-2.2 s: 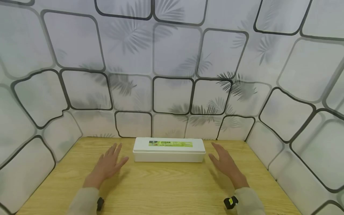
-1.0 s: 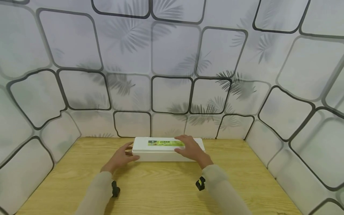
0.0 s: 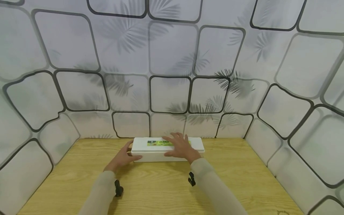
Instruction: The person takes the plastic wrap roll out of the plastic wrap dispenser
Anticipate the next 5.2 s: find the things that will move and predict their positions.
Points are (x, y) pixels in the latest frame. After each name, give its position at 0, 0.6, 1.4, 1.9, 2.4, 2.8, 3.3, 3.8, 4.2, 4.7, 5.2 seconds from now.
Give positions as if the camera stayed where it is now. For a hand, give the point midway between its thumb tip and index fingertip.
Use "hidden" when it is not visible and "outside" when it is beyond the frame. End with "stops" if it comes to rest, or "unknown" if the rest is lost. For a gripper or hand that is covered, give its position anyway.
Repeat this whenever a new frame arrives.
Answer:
white dispenser lid with green label: (168, 145) (168, 145) (169, 144) (172, 142) (182, 140) (187, 142) (194, 141) (203, 142) (209, 143) (215, 144) (223, 147)
right hand: (163, 146) (161, 146) (161, 145) (164, 142) (174, 140) (179, 141) (187, 140) (195, 140) (200, 141) (207, 141) (214, 144)

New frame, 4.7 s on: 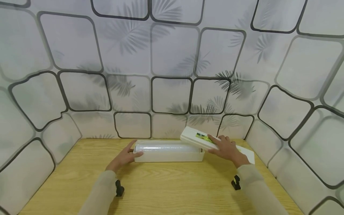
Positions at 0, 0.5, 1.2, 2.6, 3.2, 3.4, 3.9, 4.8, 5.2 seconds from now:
white dispenser lid with green label: (216, 145) (224, 147) (234, 151) (252, 163) (254, 164) (254, 164) (254, 164) stops
right hand: (208, 142) (215, 144) (224, 147) (241, 156) (244, 158) (244, 158) (243, 158) (211, 147) (194, 146)

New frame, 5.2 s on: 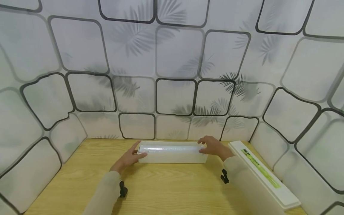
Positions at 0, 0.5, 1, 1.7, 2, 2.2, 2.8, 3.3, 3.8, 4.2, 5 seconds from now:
right hand: (198, 148) (192, 149) (189, 150) (185, 150) (185, 149) (184, 149) (183, 148) (183, 148) (183, 146) (184, 145) (186, 142)

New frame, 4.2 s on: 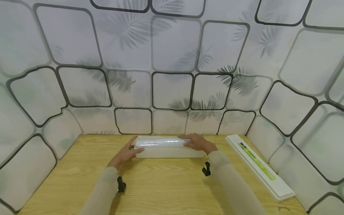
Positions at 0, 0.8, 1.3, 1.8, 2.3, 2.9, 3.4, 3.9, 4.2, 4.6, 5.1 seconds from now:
plastic wrap roll: (169, 143) (171, 140) (174, 137) (178, 136) (182, 137) (188, 140) (190, 143) (196, 141) (200, 139) (208, 137) (218, 138)
right hand: (181, 140) (183, 137) (185, 136) (189, 135) (193, 137) (199, 142) (202, 145) (209, 144) (213, 143) (221, 142) (228, 143)

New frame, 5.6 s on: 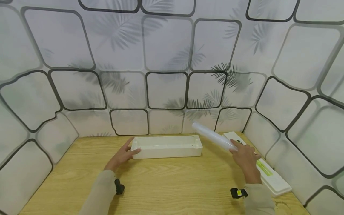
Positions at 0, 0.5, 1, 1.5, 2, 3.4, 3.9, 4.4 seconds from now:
plastic wrap roll: (221, 141) (223, 145) (224, 147) (224, 149) stops
right hand: (231, 144) (233, 148) (233, 149) (233, 151) stops

